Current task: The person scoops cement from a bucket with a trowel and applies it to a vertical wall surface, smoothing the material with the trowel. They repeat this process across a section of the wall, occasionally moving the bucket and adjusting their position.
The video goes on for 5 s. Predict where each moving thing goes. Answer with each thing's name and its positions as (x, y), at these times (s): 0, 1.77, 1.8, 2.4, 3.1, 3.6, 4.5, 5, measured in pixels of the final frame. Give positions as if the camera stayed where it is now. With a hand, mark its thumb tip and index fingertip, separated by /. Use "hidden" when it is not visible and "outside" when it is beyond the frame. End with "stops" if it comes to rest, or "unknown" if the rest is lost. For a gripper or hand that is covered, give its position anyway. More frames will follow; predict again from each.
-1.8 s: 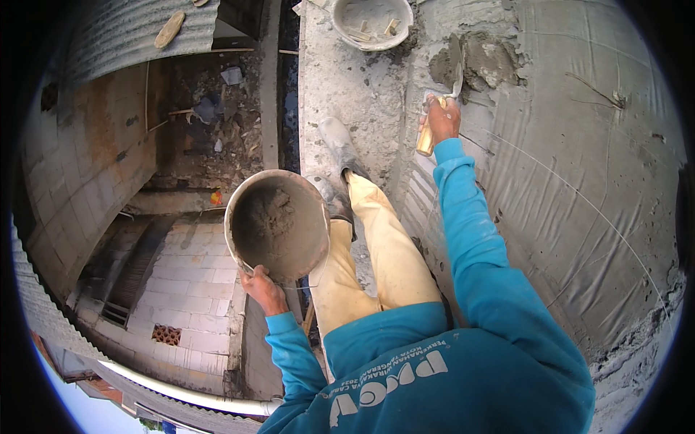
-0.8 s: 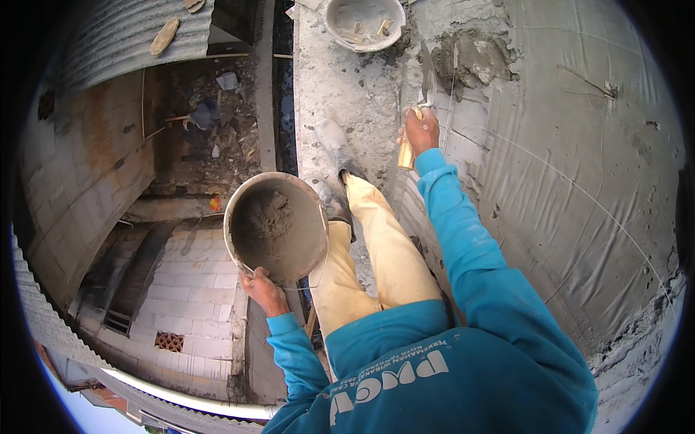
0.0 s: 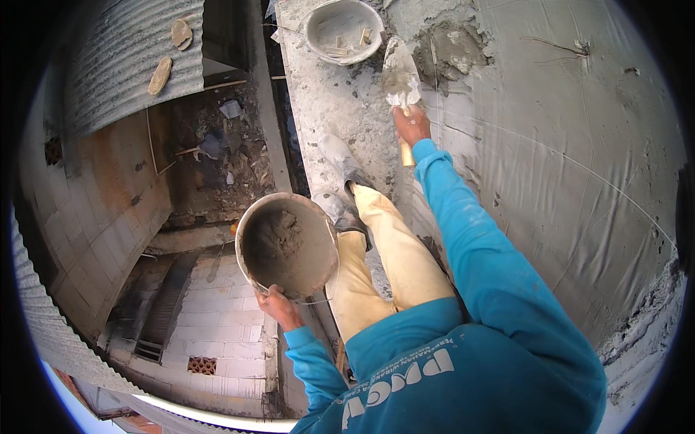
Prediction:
steel trowel with wooden handle: (403, 95) (421, 118) (421, 118) (421, 106) (424, 101) (427, 99) (445, 93) (439, 105)
left hand: (276, 286)/(264, 276) (273, 288)/(260, 277) (274, 289)/(260, 277) (274, 286)/(264, 276) (279, 279)/(267, 268) (284, 283)/(269, 270) (284, 286)/(270, 274) (290, 284)/(274, 272)
right hand: (394, 109)/(401, 111) (402, 131)/(414, 131) (402, 132)/(414, 132) (402, 117)/(413, 118) (404, 115)/(411, 115) (408, 114)/(413, 115) (419, 101)/(426, 103) (416, 122)/(424, 122)

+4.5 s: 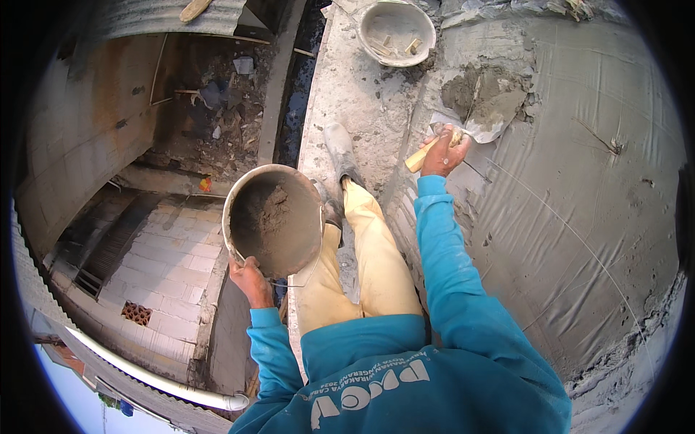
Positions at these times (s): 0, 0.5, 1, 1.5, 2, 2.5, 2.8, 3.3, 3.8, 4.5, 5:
pale bucket of wet cement: (274, 220) (281, 221) (281, 223) (278, 222) (270, 226) (272, 226) (276, 229) (273, 226) (276, 230) (250, 233) (226, 276)
steel trowel with wooden handle: (474, 129) (462, 137) (451, 139) (456, 138) (434, 142) (450, 139) (428, 141) (432, 136) (427, 155) (412, 194) (458, 215)
left hand: (253, 260)/(241, 243) (259, 260)/(247, 242) (259, 262)/(247, 243) (255, 261)/(245, 244) (248, 263)/(238, 249) (249, 263)/(240, 249) (251, 265)/(243, 250) (249, 266)/(238, 247) (249, 270)/(239, 251) (232, 277)/(224, 266) (230, 313)/(223, 311)
right hand: (448, 127)/(452, 131) (435, 144)/(442, 147) (427, 147)/(433, 149) (427, 145)/(435, 148) (412, 149)/(419, 153) (426, 140)/(440, 145) (416, 152)/(435, 150) (420, 146)/(434, 149) (408, 159)/(421, 162) (397, 201)/(403, 194) (450, 223)/(437, 225)

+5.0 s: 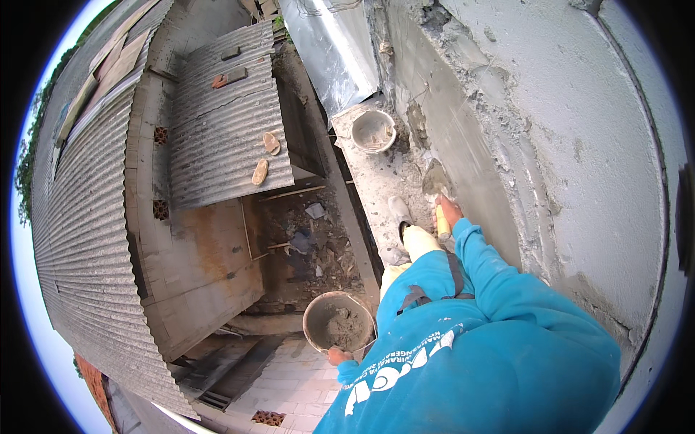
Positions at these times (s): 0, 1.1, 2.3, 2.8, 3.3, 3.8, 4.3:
pale bucket of wet cement: (338, 322) (359, 347) (376, 349) (371, 347) (365, 345) (327, 337) (306, 334)
steel trowel with wooden handle: (438, 192) (436, 202) (224, 258) (191, 300) (161, 341) (319, 315) (320, 321)
left hand: (345, 352)/(339, 351) (378, 368)/(373, 367) (398, 365)/(396, 362) (384, 361)/(382, 357) (374, 367)/(372, 364) (330, 363)/(326, 363) (312, 366)/(297, 362)
right hand: (435, 199)/(432, 206) (438, 202)/(434, 209) (243, 276)/(246, 261) (178, 332)/(173, 327) (192, 315)/(185, 315) (339, 300)/(330, 296) (345, 315)/(335, 311)

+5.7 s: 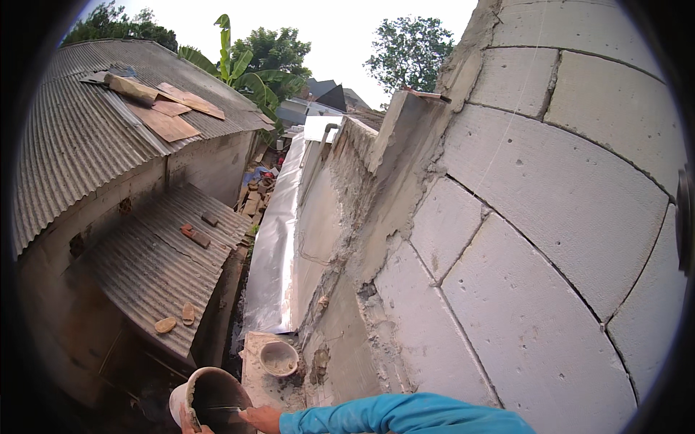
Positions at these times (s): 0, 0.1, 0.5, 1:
steel trowel with wooden handle: (228, 409) (231, 419) (228, 400) (248, 427)
left hand: (199, 424)/(186, 410) (198, 426)/(185, 413) (204, 428)/(193, 416) outside/(188, 418)
right hand: (249, 420)/(238, 411) (251, 422)/(242, 415) (249, 406)/(243, 398) outside/(265, 429)

